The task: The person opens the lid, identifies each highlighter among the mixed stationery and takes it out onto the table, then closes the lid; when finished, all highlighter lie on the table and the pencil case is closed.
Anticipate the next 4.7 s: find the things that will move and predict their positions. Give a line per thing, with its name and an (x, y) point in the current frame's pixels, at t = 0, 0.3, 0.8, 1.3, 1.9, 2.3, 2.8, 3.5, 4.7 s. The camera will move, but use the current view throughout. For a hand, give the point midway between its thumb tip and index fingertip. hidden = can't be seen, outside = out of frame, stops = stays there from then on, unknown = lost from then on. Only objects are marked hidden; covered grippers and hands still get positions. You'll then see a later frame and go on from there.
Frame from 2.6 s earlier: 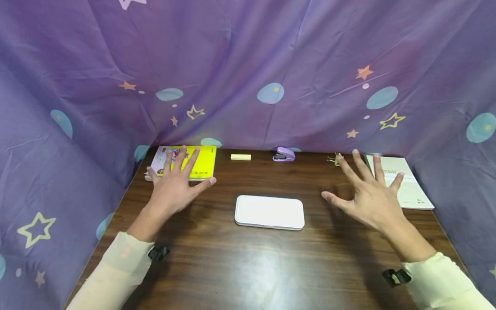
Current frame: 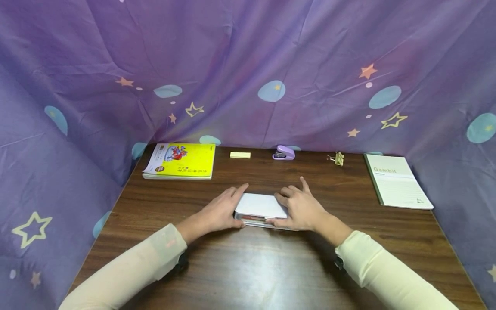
right hand: (278, 208) (279, 204) (284, 192) (298, 178) (294, 194) (292, 200) stops

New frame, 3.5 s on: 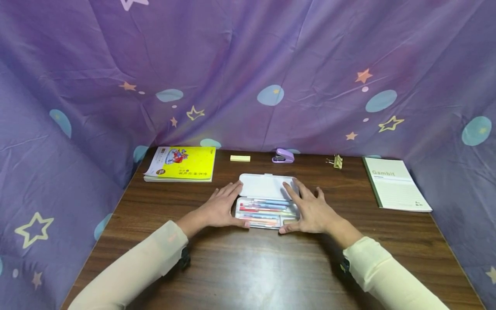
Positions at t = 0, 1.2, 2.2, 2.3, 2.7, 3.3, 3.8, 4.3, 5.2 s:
blue highlighter: (272, 201) (272, 201) (272, 201) (272, 201) (271, 199) (271, 199) (271, 198) (305, 192) (323, 195)
right hand: (288, 203) (288, 204) (283, 201) (282, 200) (290, 199) (290, 199) (282, 198) (315, 194) (336, 196)

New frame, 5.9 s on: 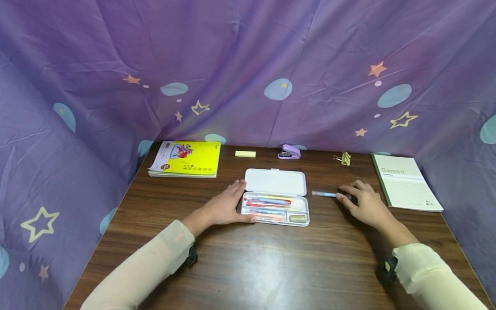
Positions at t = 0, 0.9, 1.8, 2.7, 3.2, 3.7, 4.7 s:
blue highlighter: (270, 200) (270, 200) (265, 200) (265, 200) (266, 200) (268, 200) (322, 193)
right hand: (343, 190) (319, 189) (274, 200) (273, 201) (273, 201) (274, 201) (327, 193)

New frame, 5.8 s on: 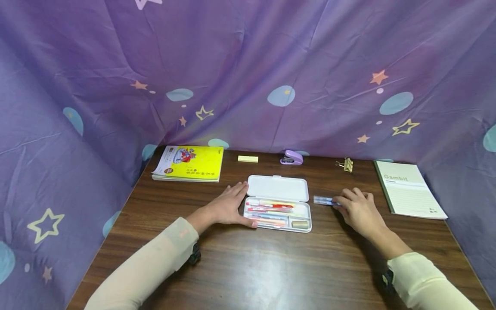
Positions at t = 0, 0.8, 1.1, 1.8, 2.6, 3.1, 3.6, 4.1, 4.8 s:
yellow highlighter: (277, 203) (277, 203) (277, 203) (277, 203) (277, 203) (273, 201) (268, 199) (259, 196) (261, 202)
right hand: (339, 202) (318, 200) (304, 206) (299, 203) (298, 202) (291, 201) (278, 198) (261, 198) (270, 204)

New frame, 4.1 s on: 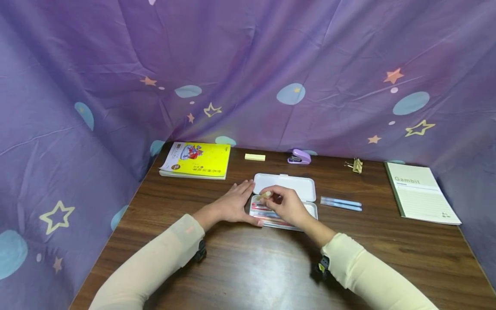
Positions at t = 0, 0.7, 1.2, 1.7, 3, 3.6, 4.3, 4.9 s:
yellow highlighter: (266, 195) (267, 201) (271, 202) (286, 193) (336, 208) (336, 207) (347, 210) (347, 210)
right hand: (268, 197) (277, 203) (280, 201) (294, 195) (346, 206) (346, 207) (307, 213) (306, 212)

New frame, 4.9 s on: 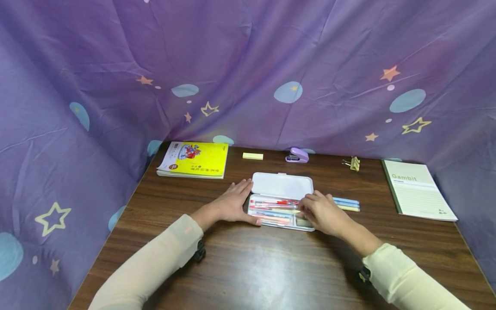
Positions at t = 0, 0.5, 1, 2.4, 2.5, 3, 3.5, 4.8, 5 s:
light green highlighter: (286, 211) (290, 208) (283, 203) (265, 192) (268, 191) (292, 193) (327, 203) (332, 208) (332, 208)
right hand: (304, 211) (302, 208) (291, 204) (271, 192) (275, 192) (301, 192) (336, 201) (343, 207) (344, 207)

